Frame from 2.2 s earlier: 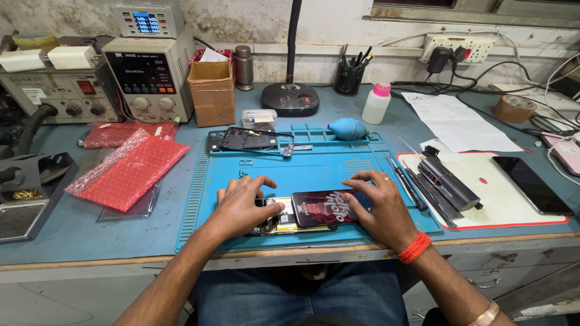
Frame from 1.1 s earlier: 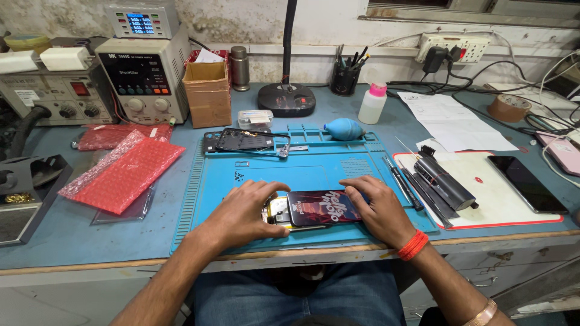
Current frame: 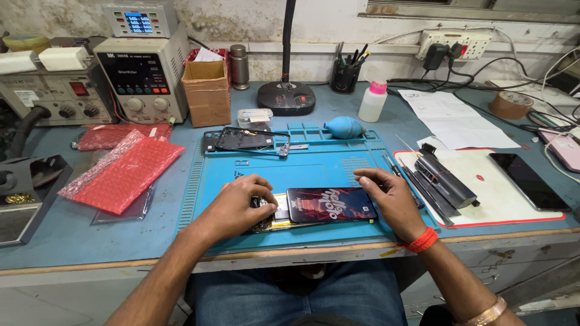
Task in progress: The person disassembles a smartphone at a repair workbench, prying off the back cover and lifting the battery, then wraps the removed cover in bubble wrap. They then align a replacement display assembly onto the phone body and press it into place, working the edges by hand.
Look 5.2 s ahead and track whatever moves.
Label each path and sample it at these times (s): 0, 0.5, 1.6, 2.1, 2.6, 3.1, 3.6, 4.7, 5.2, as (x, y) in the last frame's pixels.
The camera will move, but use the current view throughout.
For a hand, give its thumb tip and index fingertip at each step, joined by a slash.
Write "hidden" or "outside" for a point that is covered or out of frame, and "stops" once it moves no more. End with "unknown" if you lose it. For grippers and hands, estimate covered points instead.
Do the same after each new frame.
left hand: (274, 210)/(273, 208) (275, 209)/(272, 206) (276, 208)/(275, 199) (275, 208)/(277, 198) (294, 229)/(285, 186) (294, 233)/(288, 187) (297, 232)/(301, 222) (296, 233)/(298, 226) (290, 231)/(290, 193)
right hand: (363, 180)/(354, 173) (363, 179)/(355, 173) (367, 178)/(356, 173) (367, 178)/(356, 173) (364, 179)/(354, 174) (366, 180)/(355, 174) (362, 180)/(353, 175) (363, 180)/(353, 175) (353, 200)/(350, 170)

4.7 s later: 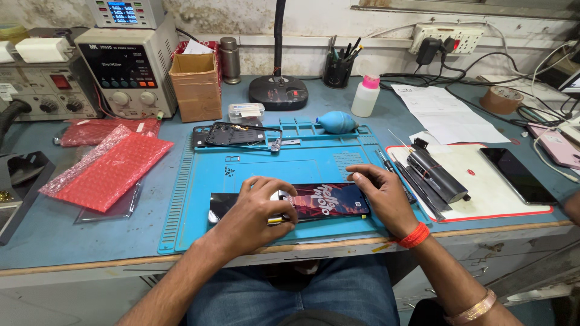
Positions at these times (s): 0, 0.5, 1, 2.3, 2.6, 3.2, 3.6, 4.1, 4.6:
left hand: (289, 229)/(290, 222) (282, 228)/(283, 190) (286, 229)/(287, 174) (282, 226)/(284, 165) stops
right hand: (356, 176)/(346, 170) (346, 195)/(343, 166) (350, 224)/(347, 165) (348, 219)/(359, 164) stops

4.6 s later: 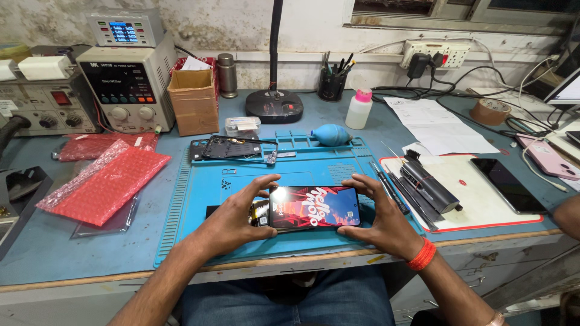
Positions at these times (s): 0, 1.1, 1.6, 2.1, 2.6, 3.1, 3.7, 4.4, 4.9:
right hand: (341, 233)/(353, 174) (344, 232)/(354, 174) (349, 229)/(354, 175) (353, 226)/(353, 177) (345, 233)/(351, 178) stops

